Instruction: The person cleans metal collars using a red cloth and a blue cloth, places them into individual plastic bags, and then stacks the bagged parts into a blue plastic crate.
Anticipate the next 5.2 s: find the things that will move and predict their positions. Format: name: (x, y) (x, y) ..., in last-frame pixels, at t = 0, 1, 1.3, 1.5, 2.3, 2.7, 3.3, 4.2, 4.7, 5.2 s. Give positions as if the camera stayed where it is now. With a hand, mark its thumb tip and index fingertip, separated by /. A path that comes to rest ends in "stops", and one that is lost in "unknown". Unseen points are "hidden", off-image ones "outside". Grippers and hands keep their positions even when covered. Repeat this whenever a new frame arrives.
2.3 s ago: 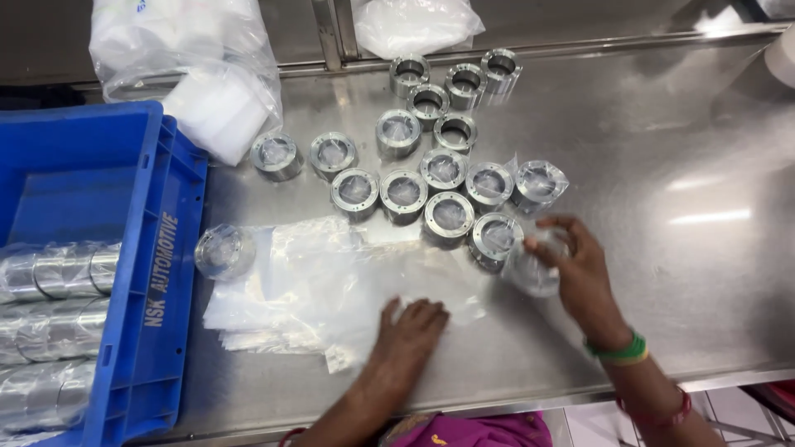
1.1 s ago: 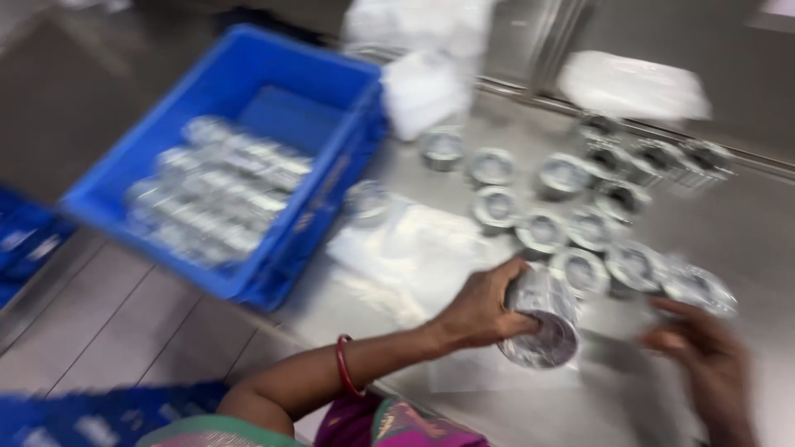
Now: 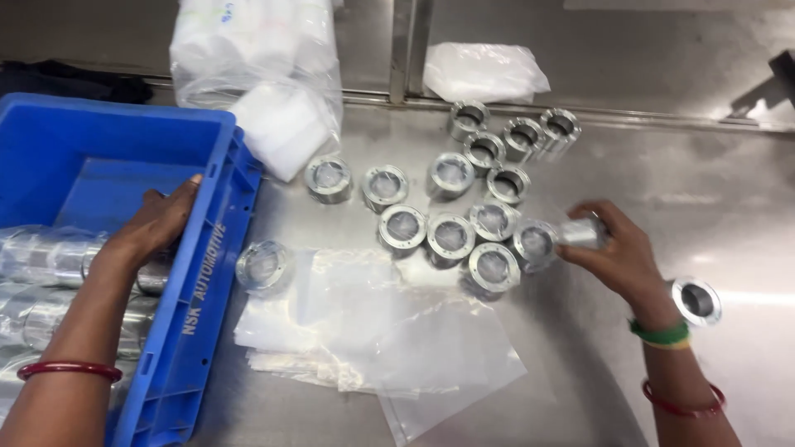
bagged metal collar: (579, 232) (585, 321) (386, 232) (160, 147) (147, 201) (124, 202) stops
bagged metal collar: (534, 243) (585, 353) (407, 270) (207, 174) (163, 207) (147, 205) stops
bagged metal collar: (493, 268) (493, 268) (484, 274) (481, 260) (487, 201) (483, 230) (563, 295) (89, 188) (79, 192) (66, 196)
bagged metal collar: (492, 221) (492, 221) (492, 221) (492, 221) (492, 221) (481, 246) (556, 324) (115, 194) (105, 195) (91, 197)
bagged metal collar: (448, 237) (448, 237) (448, 237) (448, 237) (448, 237) (448, 237) (448, 237) (433, 231) (375, 210) hidden
bagged metal collar: (402, 230) (402, 230) (402, 230) (402, 230) (402, 230) (402, 230) (402, 230) (402, 230) (389, 228) (328, 241)
left hand: (206, 179)/(208, 184) (582, 357)/(585, 299) (407, 253)/(370, 202) (198, 152)/(143, 139) (166, 190)/(129, 181) (272, 172)/(253, 154) (545, 325)/(559, 283) (113, 174)/(50, 168) (162, 171)/(132, 169) (331, 215)/(344, 180)
right hand: (558, 253)/(571, 216) (601, 325)/(548, 275) (494, 295)/(499, 240) (454, 288)/(466, 230) (480, 217)/(487, 175) (492, 263)/(466, 216) (564, 305)/(540, 271) (428, 262)/(442, 206) (381, 240)/(376, 189) (339, 208)/(325, 169)

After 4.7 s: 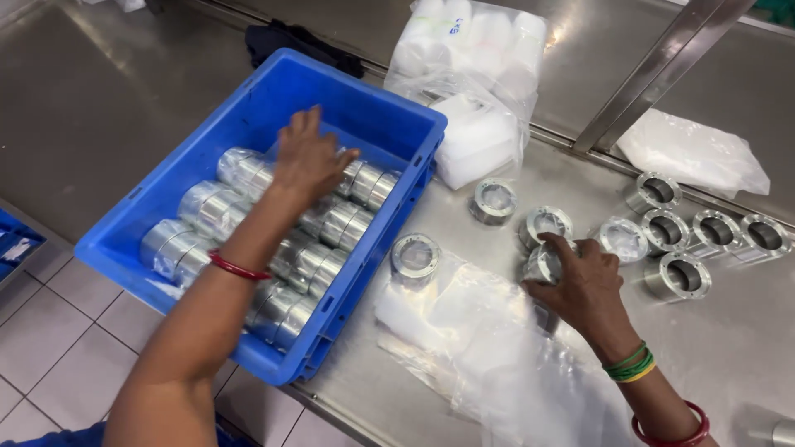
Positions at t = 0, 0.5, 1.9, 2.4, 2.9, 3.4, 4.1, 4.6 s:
bagged metal collar: (545, 263) hidden (275, 132) (262, 132) stops
bagged metal collar: (542, 283) (507, 282) (296, 144) (280, 141) stops
bagged metal collar: (620, 242) (620, 242) (620, 242) (620, 242) (620, 242) (620, 242) (589, 235) (578, 227)
bagged metal collar: (547, 227) (547, 227) (547, 227) (547, 227) (547, 227) (547, 227) (547, 227) (551, 249)
left hand: (358, 151)/(333, 140) (513, 255)/(557, 233) (319, 123)/(310, 124) (386, 145)/(370, 161) (394, 154)/(386, 153) (391, 181)/(395, 159) (530, 338)/(519, 331) (530, 270)/(594, 240)
right hand: (523, 289)/(539, 238) (513, 248)/(505, 203) (386, 199)/(389, 189) (555, 294)/(535, 283) (718, 417)/(701, 409) (645, 357)/(646, 330) (559, 252)/(581, 214) (542, 248)/(548, 204)

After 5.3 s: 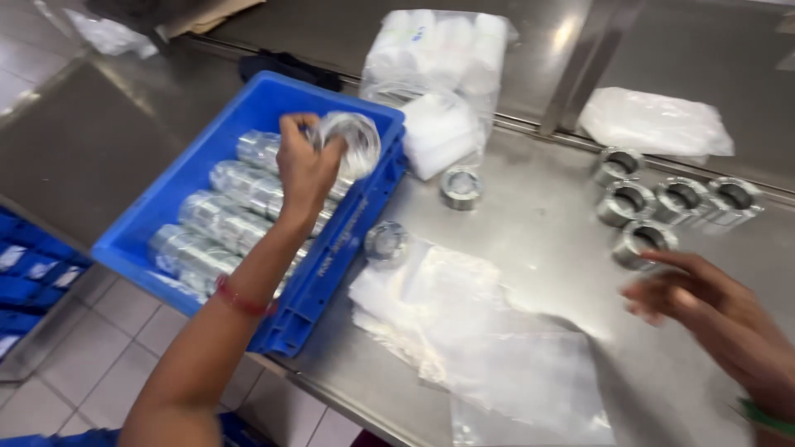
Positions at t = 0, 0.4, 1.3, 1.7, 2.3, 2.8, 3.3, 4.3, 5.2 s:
bagged metal collar: (335, 134) (354, 127) (374, 144) (389, 156) stops
bagged metal collar: (358, 148) (367, 134) hidden hidden hidden hidden hidden hidden hidden
metal collar: hidden hidden outside outside outside (652, 430) (639, 427) (632, 400) (635, 278)
metal collar: hidden hidden outside outside outside outside outside outside (745, 369)
clear plastic bag: (528, 387) (528, 387) (528, 387) (528, 387) (533, 367) (537, 372) (578, 394) (625, 398) (635, 278)
left hand: (349, 143)/(323, 127) (366, 132)/(345, 111) (352, 150)/(367, 129) (499, 370)/(506, 363) (584, 424)/(579, 398) (580, 420)/(562, 415) (618, 407)/(601, 412) (609, 423)/(587, 383) (532, 390)/(530, 389)
right hand: (666, 291)/(644, 258) (715, 353)/(711, 338) (715, 368)/(713, 343) outside outside/(687, 443) (629, 443)/(635, 391) (590, 431)/(613, 380) (585, 431)/(628, 380) (654, 323)/(688, 306)

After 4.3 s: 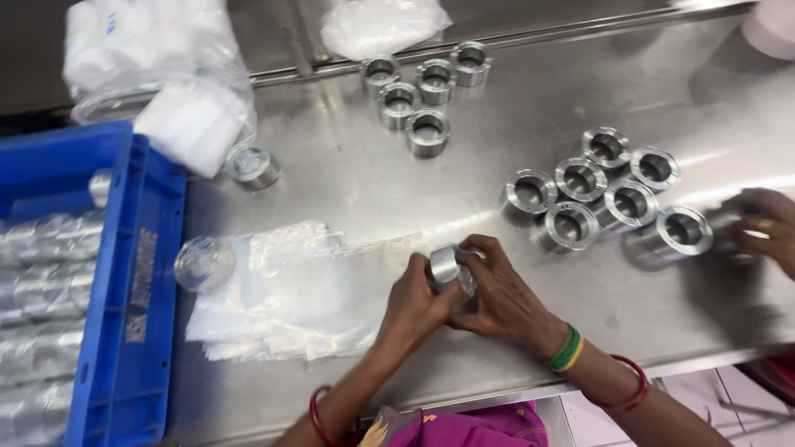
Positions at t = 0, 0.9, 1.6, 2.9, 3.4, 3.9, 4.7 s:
metal collar: (450, 269) (401, 173) stops
metal collar: (529, 196) (508, 192) (450, 304) (450, 267) (453, 219) (451, 171) (451, 171)
metal collar: (569, 228) (569, 228) (569, 228) (569, 228) (569, 228) (501, 302) (427, 295)
clear plastic bag: (450, 269) (401, 173) stops
clear plastic bag: hidden (385, 286) (440, 306) (450, 267) (453, 219) (454, 169) (454, 169)
clear plastic bag: hidden hidden hidden hidden (374, 286) (407, 290) (427, 297)
left hand: (461, 292)/(435, 273) (408, 305)/(408, 305) (425, 288)/(421, 298) (439, 321)/(413, 280) (399, 315)/(405, 311) (457, 302)/(449, 298) (501, 284)/(493, 284)
right hand: (448, 312)/(454, 252) (461, 191)/(477, 162) (444, 294)/(458, 256) (454, 276)/(466, 236) (472, 208)/(489, 179) (496, 324)/(505, 266) (474, 302)/(488, 264)

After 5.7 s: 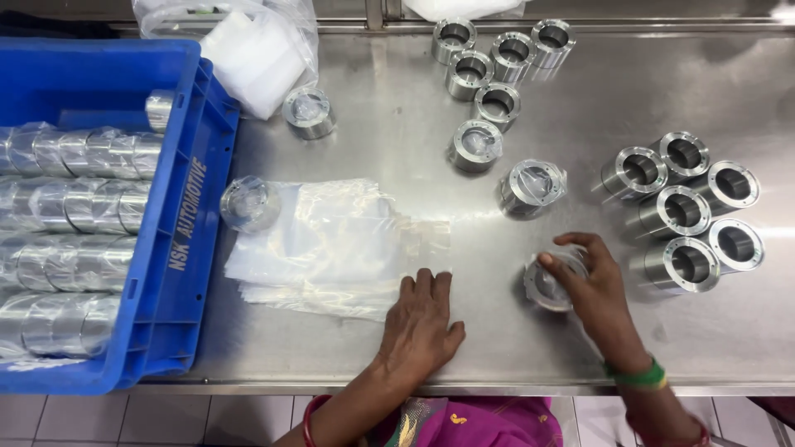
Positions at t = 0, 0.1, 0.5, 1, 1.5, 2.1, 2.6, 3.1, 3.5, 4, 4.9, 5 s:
metal collar: (554, 278) (545, 261) (489, 193) stops
metal collar: (636, 173) (636, 173) (636, 175) (531, 295) (465, 286) (496, 288) (529, 294) (543, 212) (542, 201) stops
metal collar: (681, 156) (681, 156) (681, 156) (681, 156) (681, 156) (681, 156) (681, 156) (681, 156) (659, 163) (529, 299) (515, 282) (515, 275)
clear plastic bag: (554, 278) (545, 261) (489, 193) stops
clear plastic bag: (404, 255) (407, 257) (420, 276) (421, 285) (435, 284) (527, 302) (529, 294) (543, 212) (545, 201) stops
clear plastic bag: hidden hidden hidden hidden hidden hidden hidden (361, 265) (395, 279) (416, 290) (555, 281) (542, 282)
left hand: (463, 322)/(450, 279) (449, 314)/(443, 287) (448, 304)/(454, 301) (473, 299)/(461, 300) (443, 291)/(433, 291) (482, 306)/(480, 272) (529, 317)/(508, 298) (392, 279)/(377, 254) (426, 298)/(442, 283) (467, 296)/(463, 296) (505, 315)/(509, 257) (486, 301)/(490, 253)
right hand: (543, 259)/(558, 240) (529, 239)/(539, 227) (535, 148)/(557, 138) (502, 321)/(525, 257) (475, 284)/(491, 251) (515, 308)/(514, 294) (514, 317)/(537, 269) (545, 181)/(550, 177) (619, 163)/(657, 139) (506, 308)/(528, 251) (530, 301)/(527, 284) (529, 296)/(530, 290)

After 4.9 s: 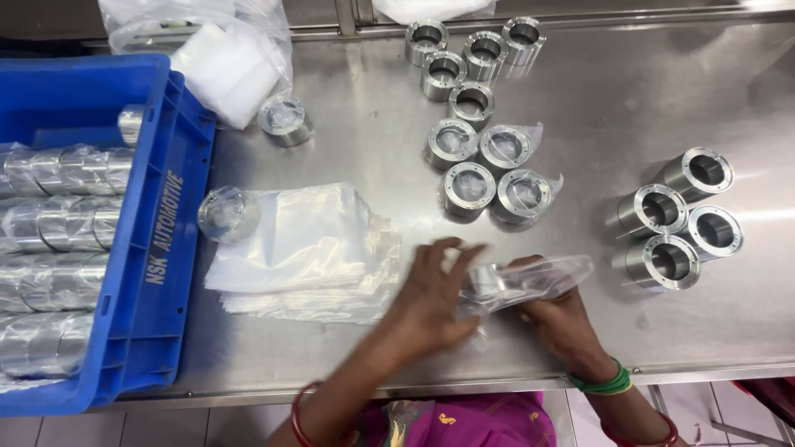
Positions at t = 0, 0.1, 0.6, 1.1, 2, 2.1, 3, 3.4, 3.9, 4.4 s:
metal collar: (486, 284) (487, 277) (481, 285) (570, 213) (551, 166) stops
metal collar: (655, 211) (655, 211) (655, 211) (655, 211) (534, 281) (518, 289) (499, 303) (490, 275) (550, 274) (576, 205)
clear plastic bag: (528, 281) (517, 282) (481, 285) (569, 214) (552, 166) stops
clear plastic bag: hidden hidden hidden (312, 249) (418, 274) (420, 279) (514, 304) (492, 286) (548, 276) (565, 207)
clear plastic bag: hidden hidden hidden hidden hidden hidden hidden (395, 280) (451, 288) (436, 283)
left hand: (486, 317)/(486, 257) (468, 302)/(469, 254) (505, 300)/(476, 271) (363, 273)/(336, 237) (459, 309)/(445, 304) (458, 303)/(450, 304) (504, 311)/(498, 277) (485, 297)/(470, 271) (474, 329)/(470, 289) (482, 328)/(481, 311)
right hand: (513, 300)/(509, 283) (512, 295)/(513, 288) (499, 315)/(500, 274) (577, 190)/(604, 181) (511, 296)/(536, 241) (500, 301)/(519, 245) (493, 303)/(496, 280) (506, 314)/(498, 295) (545, 263)/(554, 244) (580, 198)/(597, 183)

